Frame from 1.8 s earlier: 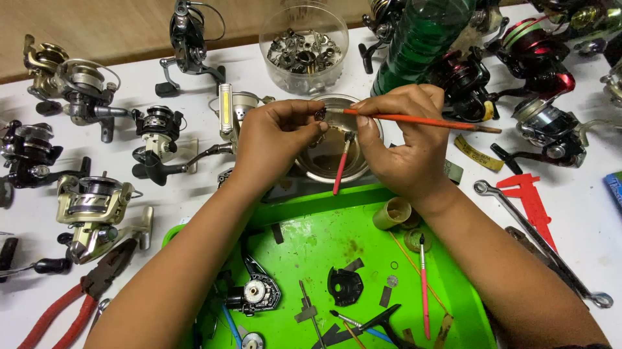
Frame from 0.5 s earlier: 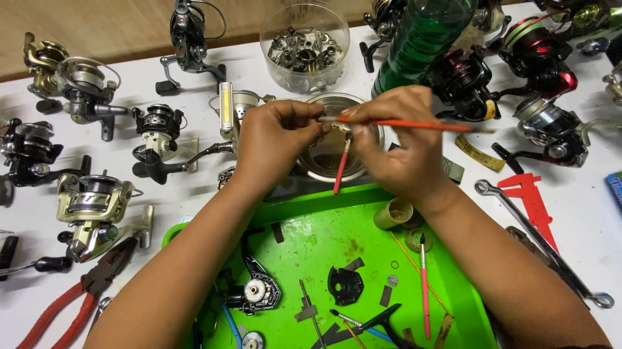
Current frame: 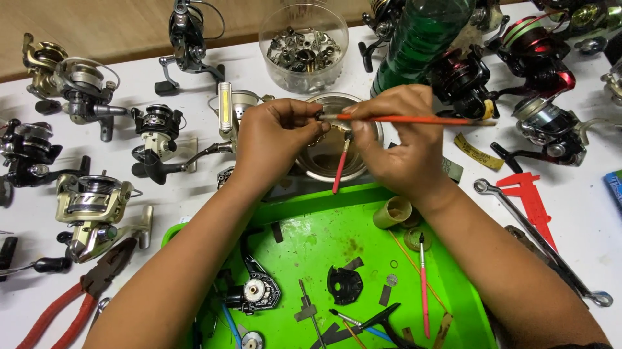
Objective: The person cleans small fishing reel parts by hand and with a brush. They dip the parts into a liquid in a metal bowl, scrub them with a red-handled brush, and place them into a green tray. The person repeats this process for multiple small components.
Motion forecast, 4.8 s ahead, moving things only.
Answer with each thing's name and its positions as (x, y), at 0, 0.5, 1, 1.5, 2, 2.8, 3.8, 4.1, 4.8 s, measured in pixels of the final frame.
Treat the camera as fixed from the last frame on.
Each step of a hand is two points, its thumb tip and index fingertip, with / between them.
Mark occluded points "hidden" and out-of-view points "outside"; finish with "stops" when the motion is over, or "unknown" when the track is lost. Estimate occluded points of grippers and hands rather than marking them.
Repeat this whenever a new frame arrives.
orange-red handled paintbrush: (408, 119) (410, 101) (387, 91) (401, 133) (331, 158) stops
small metal bearing ring: (319, 115) (318, 114) hidden hidden hidden hidden (327, 104) (327, 104) (333, 111)
small dark sandpaper strip: (305, 313) (305, 313) (305, 313) (305, 313) (305, 313) hidden (327, 97) (324, 97) (330, 107)
left hand: (321, 127)/(321, 111) (320, 125)/(319, 100) (321, 117)/(322, 101) (321, 112)/(323, 107) (316, 109)/(317, 111) (319, 103)/(325, 94) (326, 104)/(326, 87) (326, 110)/(324, 88) (328, 111)/(333, 101)
right hand: (357, 118)/(355, 117) (374, 103)/(371, 104) (363, 120)/(362, 111) (429, 130)/(453, 82) (363, 295)/(360, 277) (314, 292)/(293, 280) (328, 109)/(325, 91) (331, 113)/(324, 95) (339, 114)/(333, 111)

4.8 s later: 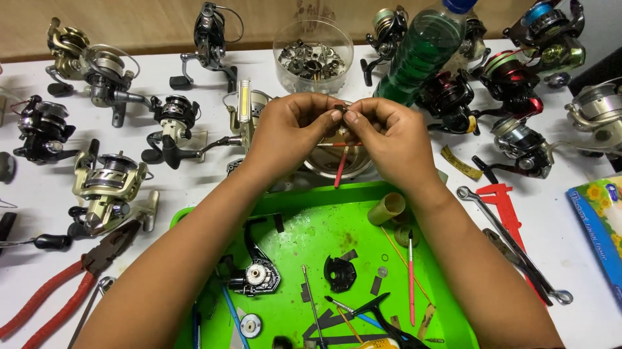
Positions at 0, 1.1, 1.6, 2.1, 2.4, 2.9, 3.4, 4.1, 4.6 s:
left hand: (338, 112)/(342, 104) (342, 115)/(344, 106) (345, 118)/(346, 102) (346, 117)/(342, 88) (344, 113)/(342, 86) (342, 110)/(341, 90) (344, 106)/(344, 93) (340, 107)/(339, 93) (344, 115)/(343, 103)
right hand: (347, 115)/(342, 112) (351, 116)/(348, 116) (351, 117)/(349, 116) (350, 119)/(348, 116) (350, 119)/(348, 116) (348, 121)/(342, 124) (350, 117)/(346, 120) (360, 113)/(354, 113) (352, 117)/(350, 114)

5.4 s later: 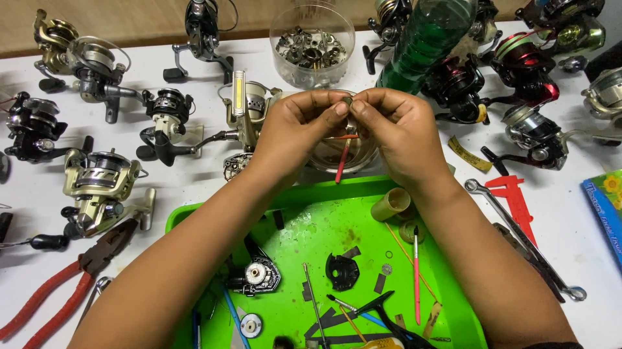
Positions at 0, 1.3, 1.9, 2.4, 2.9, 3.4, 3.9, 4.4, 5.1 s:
small dark sandpaper strip: (347, 101) (344, 100) (343, 98) (343, 96) (340, 91) (346, 95) (345, 94) (346, 96) (343, 92)
right hand: (349, 103)/(346, 100) (361, 101)/(352, 102) (358, 102)/(350, 102) (355, 99)/(359, 90) (362, 98)/(356, 90) (359, 100)/(354, 101) (353, 104)/(350, 106) stops

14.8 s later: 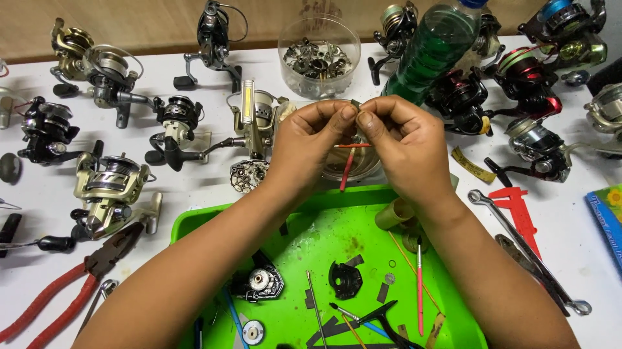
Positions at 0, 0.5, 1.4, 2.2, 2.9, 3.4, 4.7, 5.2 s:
small dark sandpaper strip: (355, 104) (355, 102) (351, 100) (352, 104) (352, 99) (352, 98) (350, 100) (332, 88)
left hand: (351, 108)/(354, 108) (350, 108)/(351, 109) (350, 109)/(352, 106) (350, 110)/(353, 108) (350, 108)/(350, 101) (348, 107)/(350, 108) (354, 112)/(353, 109) (333, 98)/(335, 99)
right hand: (360, 113)/(357, 113) (359, 116)/(357, 116) (359, 113)/(357, 110) (361, 114)/(357, 110) (366, 106)/(363, 103) (354, 118)/(353, 114) (357, 117)/(352, 112) (363, 109)/(356, 108)

